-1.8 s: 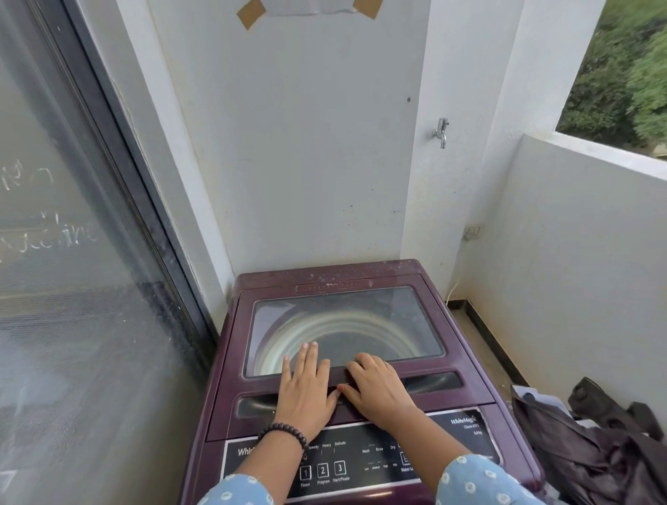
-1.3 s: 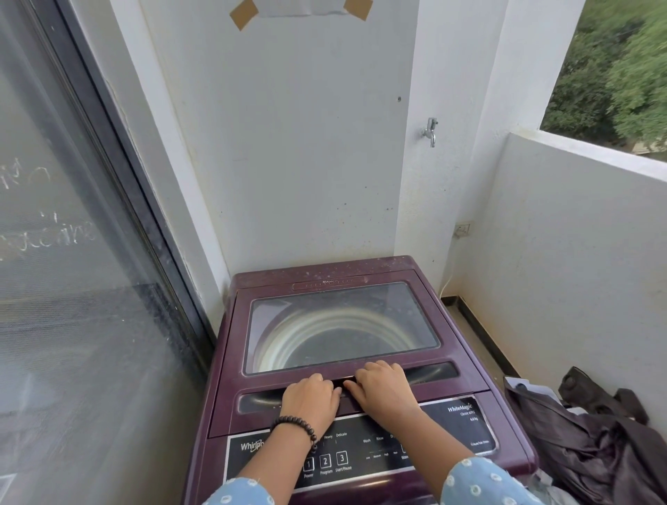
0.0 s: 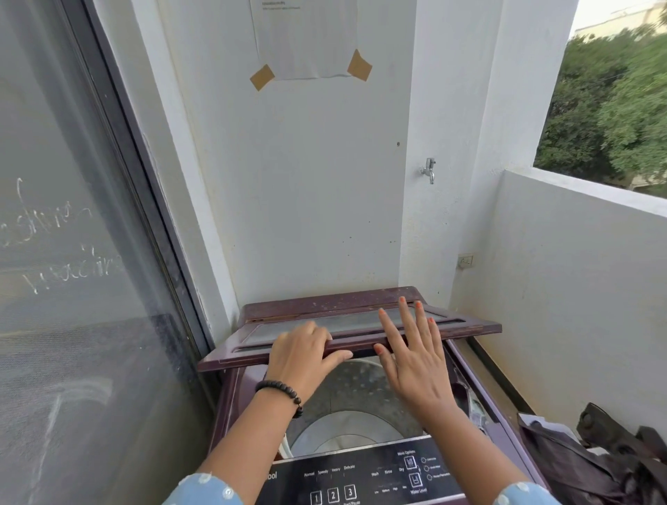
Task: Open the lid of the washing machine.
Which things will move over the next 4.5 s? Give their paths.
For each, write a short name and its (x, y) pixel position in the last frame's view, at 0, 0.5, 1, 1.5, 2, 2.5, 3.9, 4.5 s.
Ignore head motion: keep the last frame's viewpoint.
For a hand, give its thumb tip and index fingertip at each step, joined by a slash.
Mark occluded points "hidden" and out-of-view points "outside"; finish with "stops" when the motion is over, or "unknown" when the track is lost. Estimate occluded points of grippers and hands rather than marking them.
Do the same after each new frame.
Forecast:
maroon glass-paneled washing machine lid: (347, 330) (346, 305) (340, 283) (334, 273) (330, 272) stops
left hand: (352, 345)/(329, 329) (341, 302)/(329, 293) (334, 245)/(327, 242) (329, 219)/(321, 208) (324, 211)/(319, 195) (325, 206)/(319, 192) (340, 247)/(324, 223) (342, 347)/(323, 330)
right hand: (380, 342)/(385, 311) (378, 294)/(388, 280) (377, 236)/(383, 233) (374, 205)/(375, 200) (367, 197)/(368, 190) (363, 194)/(364, 190) (357, 226)/(364, 203) (353, 350)/(357, 324)

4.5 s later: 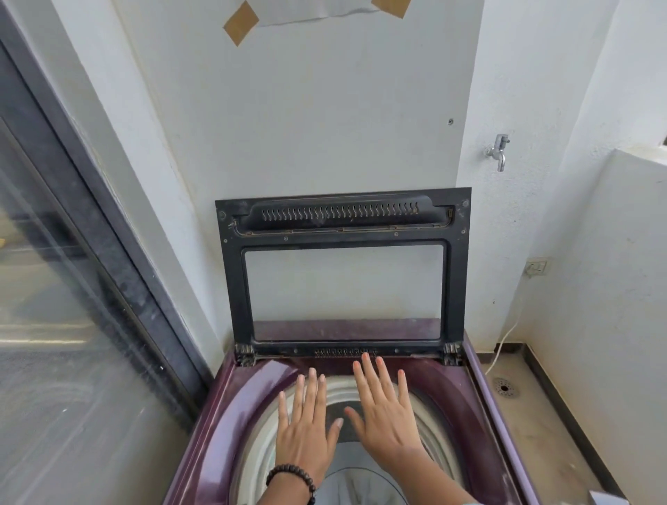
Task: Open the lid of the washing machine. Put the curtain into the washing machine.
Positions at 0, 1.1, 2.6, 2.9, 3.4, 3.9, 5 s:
left hand: (333, 407)/(315, 375) (339, 487)/(325, 437) outside outside outside outside outside
right hand: (349, 410)/(361, 370) (354, 483)/(377, 435) outside outside outside outside outside

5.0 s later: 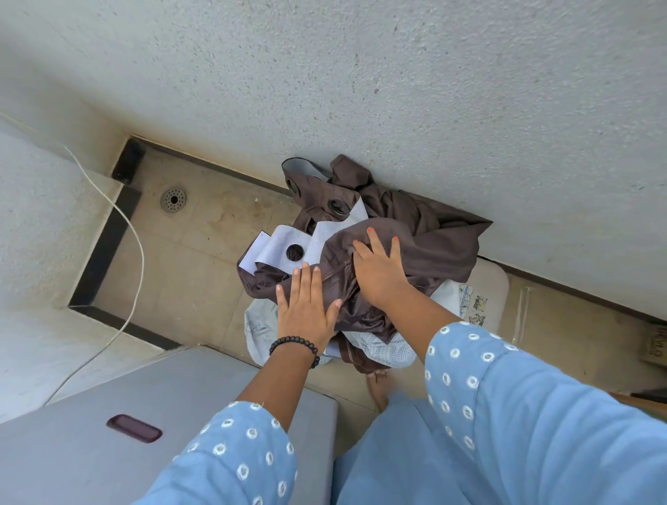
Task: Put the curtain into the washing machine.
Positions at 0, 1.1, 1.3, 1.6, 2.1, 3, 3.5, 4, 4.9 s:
dark brown eyelet curtain: (370, 255) (349, 354) (353, 375) (374, 406) (381, 440) outside outside outside outside
left hand: (339, 296)/(313, 267) (289, 326)/(277, 330) (260, 341)/(259, 315) (205, 364)/(208, 316) outside unknown

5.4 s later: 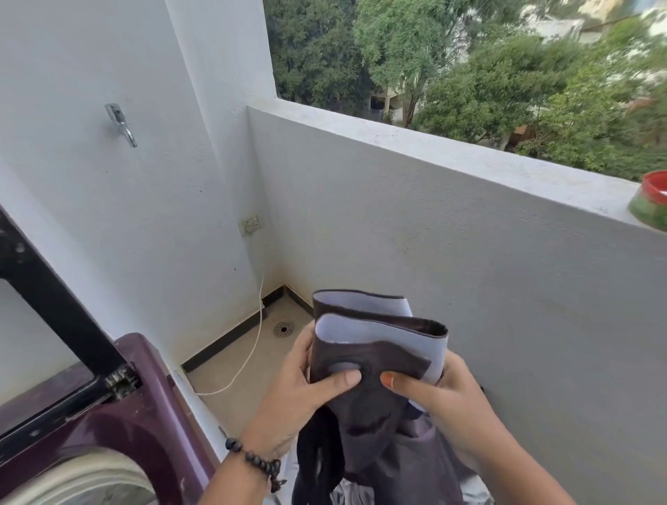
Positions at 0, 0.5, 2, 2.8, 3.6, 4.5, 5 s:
dark brown eyelet curtain: (375, 411) (399, 444) (366, 447) (358, 451) (477, 389) (504, 385) (483, 343)
left hand: (364, 384)/(345, 330) (319, 362)/(329, 363) (366, 422)/(295, 305) (328, 394)/(328, 355) (434, 328)/(396, 295) (473, 299)/(434, 293) (414, 255)/(421, 245)
right hand: (383, 382)/(376, 349) (407, 422)/(400, 398) (352, 430)/(345, 397) (373, 400)/(377, 329) (481, 285)/(489, 279) (539, 247)/(488, 269) (464, 398)/(462, 278)

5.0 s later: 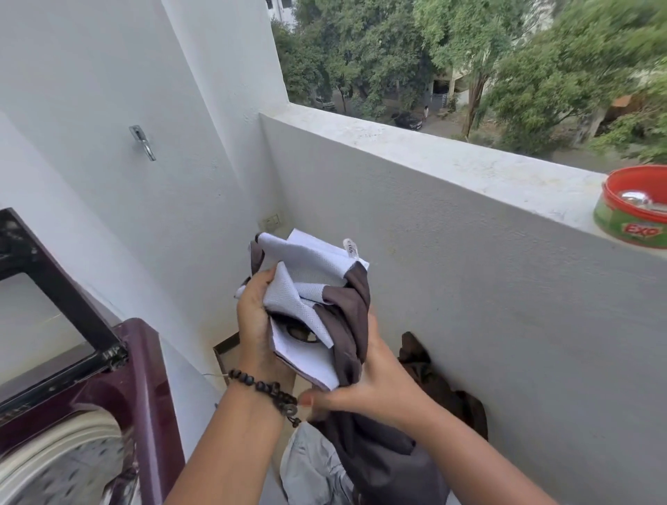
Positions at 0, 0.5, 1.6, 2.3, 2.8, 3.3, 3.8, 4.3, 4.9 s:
dark brown eyelet curtain: (339, 349) (394, 366) (388, 351) (374, 323) (372, 308) (365, 291) (360, 293) (377, 316) (378, 354)
left hand: (285, 264)/(293, 255) (266, 288)/(250, 280) (328, 353)/(333, 335) (322, 281)/(318, 266) (311, 277)/(304, 246) (301, 251)/(300, 245) (323, 284)/(315, 280) (347, 355)/(277, 291) (370, 332)/(354, 276)
right hand: (305, 396)/(333, 286) (384, 335)/(382, 327) (407, 317)/(391, 287) (408, 356)/(371, 292) (421, 328)/(409, 308) (386, 355)/(383, 271) (366, 314)/(386, 258) (384, 312)/(386, 243) (397, 358)/(372, 247)

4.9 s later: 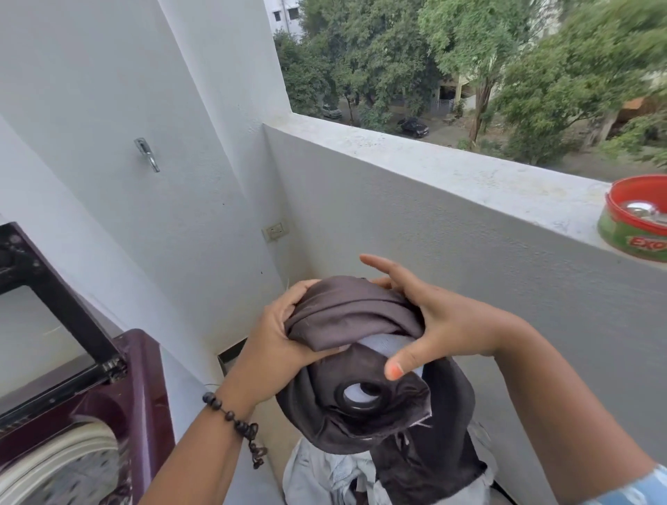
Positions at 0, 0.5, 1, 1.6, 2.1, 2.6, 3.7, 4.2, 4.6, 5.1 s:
dark brown eyelet curtain: (365, 370) (351, 334) (331, 329) (325, 329) (314, 305) (357, 341) (330, 306) (328, 318) (331, 328) (307, 288)
left hand: (357, 347)/(341, 289) (292, 307)/(273, 264) (284, 302)/(268, 269) (270, 295)/(257, 261) (259, 298)/(228, 291) (294, 368)/(190, 250) (282, 283)/(261, 250) (300, 368)/(231, 209) (315, 329)/(298, 256) (267, 284)/(232, 238)
right hand: (384, 374)/(361, 258) (416, 306)/(405, 298) (366, 322)/(360, 276) (385, 295)/(361, 279) (330, 332)/(356, 273) (375, 295)/(351, 249) (359, 318)/(375, 245) (360, 302)/(343, 248) (346, 307)/(325, 230) (364, 338)/(359, 265)

